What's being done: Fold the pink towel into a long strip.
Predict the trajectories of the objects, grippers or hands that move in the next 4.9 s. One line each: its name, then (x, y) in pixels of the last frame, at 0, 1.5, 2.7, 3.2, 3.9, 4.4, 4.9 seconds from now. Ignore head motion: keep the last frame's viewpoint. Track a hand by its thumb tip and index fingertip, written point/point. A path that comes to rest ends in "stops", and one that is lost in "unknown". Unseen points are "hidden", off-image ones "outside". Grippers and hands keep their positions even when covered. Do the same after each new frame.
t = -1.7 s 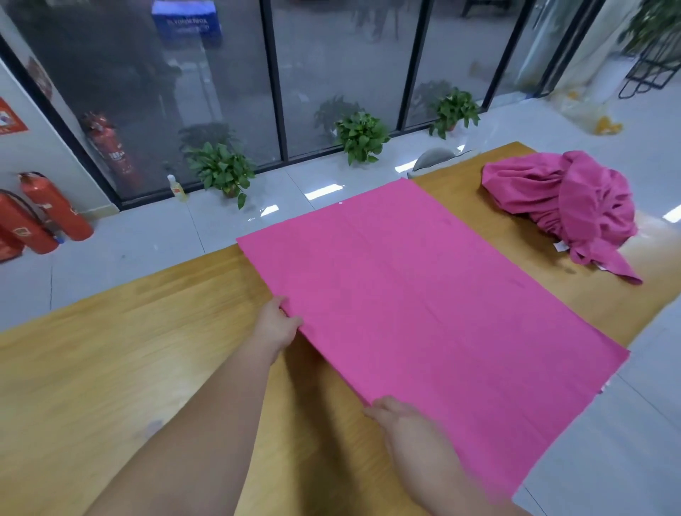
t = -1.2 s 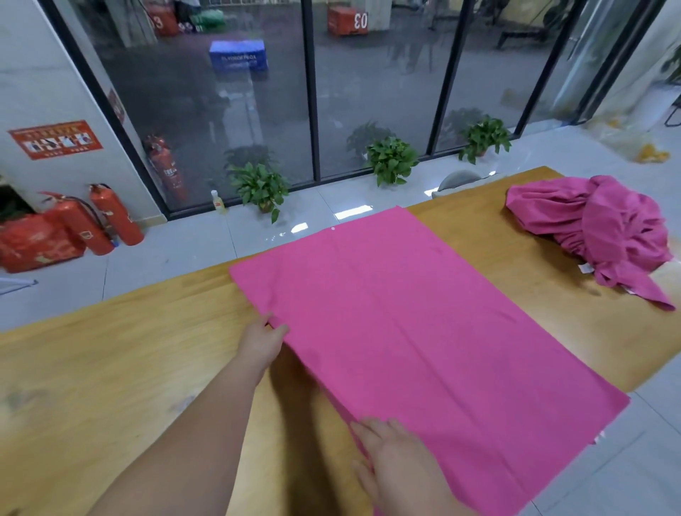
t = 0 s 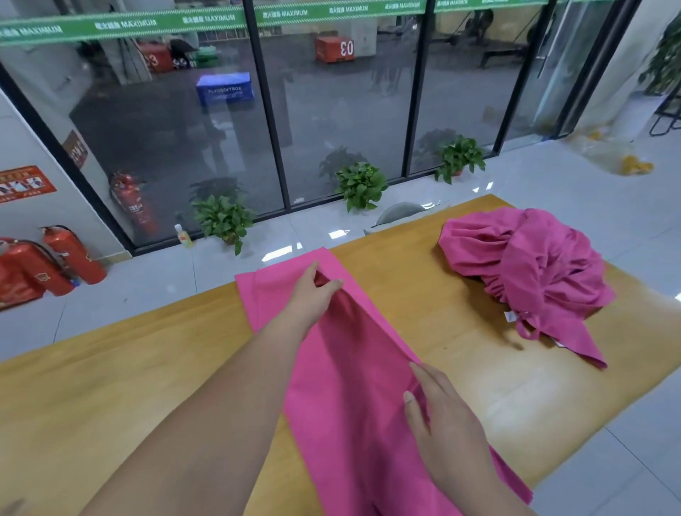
pink towel with hanging loop: (356, 378) (369, 401) (382, 408) (381, 409) (383, 392) (394, 421) (401, 459)
left hand: (342, 280)/(318, 260) outside outside outside outside outside outside
right hand: (409, 393)/(412, 362) (508, 488)/(499, 472) (525, 483)/(541, 490) (526, 493)/(527, 483) (530, 420)/(518, 406) (549, 486)/(530, 468) outside

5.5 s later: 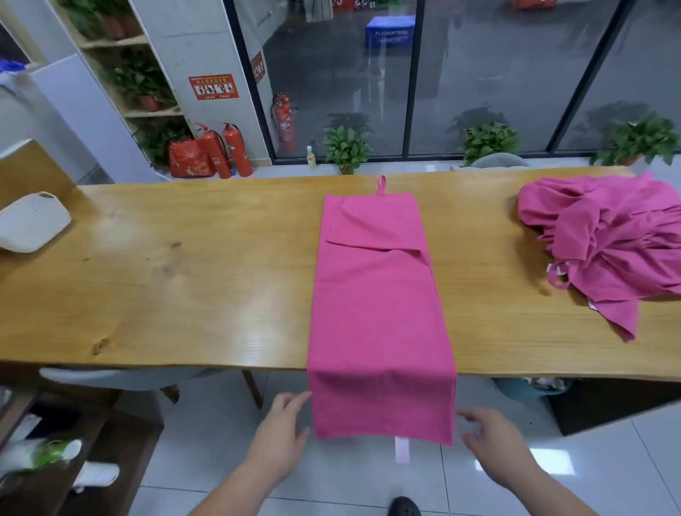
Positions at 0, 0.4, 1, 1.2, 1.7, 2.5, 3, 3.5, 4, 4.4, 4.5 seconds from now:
pink towel with hanging loop: (380, 314) (380, 298) (388, 306) (389, 309) (388, 312) (384, 306) (385, 294) (388, 288) (386, 284) stops
left hand: (305, 433)/(315, 395) (347, 389)/(337, 363) (356, 360)/(346, 337) (356, 370)/(343, 346) (340, 347)/(336, 325) (333, 292)/(329, 278) (334, 286)/(328, 269) (350, 274)/(346, 257) (338, 240)/(325, 234) (333, 238)/(330, 239) (332, 234)/(329, 236)
right hand: (465, 438)/(454, 415) (420, 391)/(425, 367) (421, 354)/(422, 339) (428, 375)/(428, 348) (405, 338)/(407, 322) (385, 310)/(375, 296) (402, 260)/(404, 241) (436, 244)/(430, 231) (430, 234)/(432, 227) (425, 236)/(427, 239) (427, 232)/(429, 234)

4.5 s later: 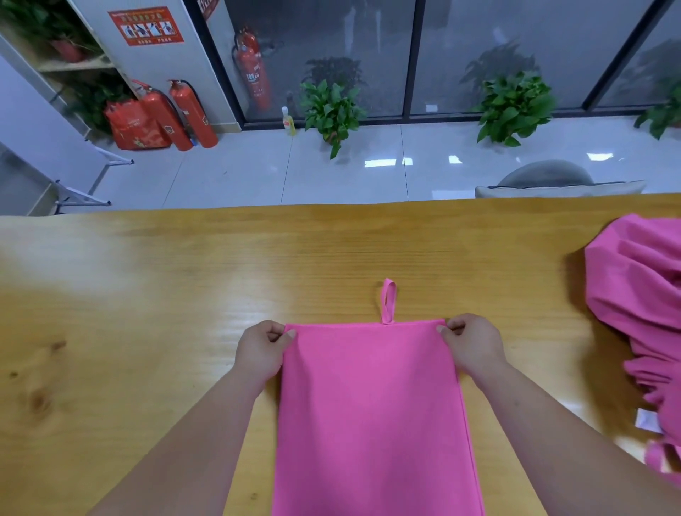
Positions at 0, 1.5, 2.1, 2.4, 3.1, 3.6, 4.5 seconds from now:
pink towel with hanging loop: (375, 421) (385, 407) (379, 411) (377, 421) (381, 408) (382, 376) (385, 375)
left hand: (293, 333)/(288, 336) (286, 308)/(286, 307) (354, 372)/(335, 324) (361, 393)/(348, 349) (350, 458)/(338, 402) (361, 391)/(349, 345) (331, 485)/(319, 426)
right hand: (441, 328)/(443, 329) (460, 311)/(460, 311) (390, 352)/(404, 314) (375, 391)/(387, 350) (394, 459)/(409, 406) (383, 391)/(398, 348) (418, 486)/(432, 433)

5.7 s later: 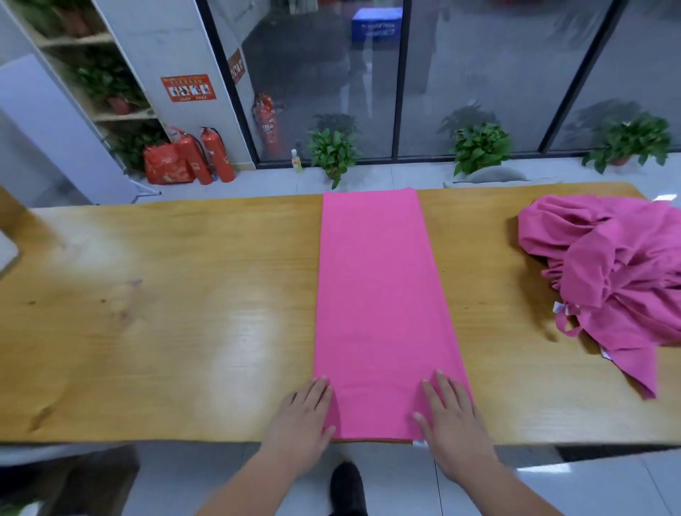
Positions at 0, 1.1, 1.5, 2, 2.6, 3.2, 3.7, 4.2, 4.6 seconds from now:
left hand: (331, 430)/(323, 398) (289, 370)/(298, 343) (285, 317)/(294, 292) (323, 295)/(329, 266) (328, 276)/(327, 258) (312, 273)/(312, 259) (330, 244)/(329, 240) (400, 230)/(385, 219) (372, 363)/(384, 333)
right hand: (416, 408)/(426, 376) (340, 379)/(355, 337) (305, 354)/(328, 333) (307, 363)/(326, 340) (314, 358)/(314, 349) (295, 377)/(295, 345) (344, 339)/(343, 315) (416, 340)/(415, 316) (418, 369)/(414, 346)

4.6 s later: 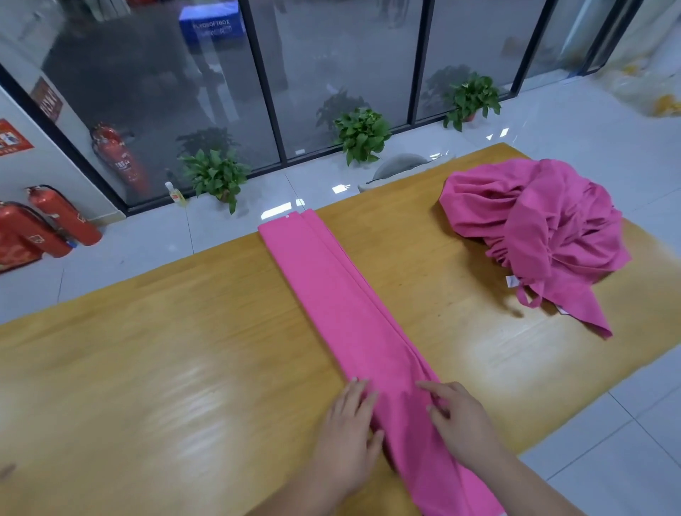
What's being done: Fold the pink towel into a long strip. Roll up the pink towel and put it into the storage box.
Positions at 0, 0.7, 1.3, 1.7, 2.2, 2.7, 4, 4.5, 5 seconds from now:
pink towel with hanging loop: (367, 340) (380, 361) (389, 371) (389, 370) (390, 371) (397, 382) (408, 421) (388, 388) (384, 385)
left hand: (383, 430)/(379, 387) outside/(423, 464) outside outside outside outside outside outside/(411, 482) (390, 473)/(382, 439)
right hand: (430, 410)/(415, 386) (492, 454)/(473, 447) (518, 492)/(510, 490) (519, 496)/(520, 483) (513, 482)/(511, 482) (523, 503)/(514, 497) outside (464, 496)/(444, 450) (428, 452)/(415, 420)

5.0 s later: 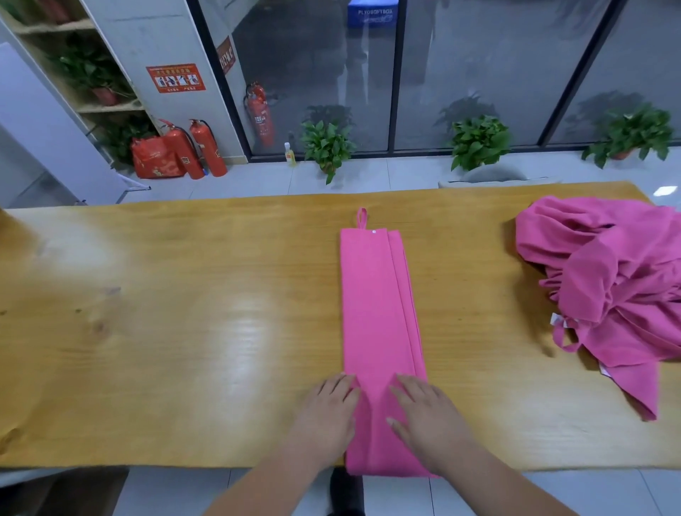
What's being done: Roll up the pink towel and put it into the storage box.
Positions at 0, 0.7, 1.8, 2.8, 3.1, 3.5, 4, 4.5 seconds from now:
pink towel with hanging loop: (381, 356) (385, 349) (384, 322) (383, 314) (382, 306) (377, 303) (377, 295) (382, 296)
left hand: (350, 418)/(357, 392) (332, 326)/(335, 305) (354, 266)/(349, 249) (354, 253)/(351, 249) (351, 243)/(345, 243) (348, 230)/(339, 229) (342, 226)/(335, 223) (345, 226)/(344, 220)
right hand: (389, 418)/(392, 392) (402, 318)/(407, 302) (403, 272)/(407, 272) (395, 254)/(402, 254) (395, 241)/(401, 239) (395, 225)/(396, 233) (402, 211)/(406, 227) (402, 220)/(401, 229)

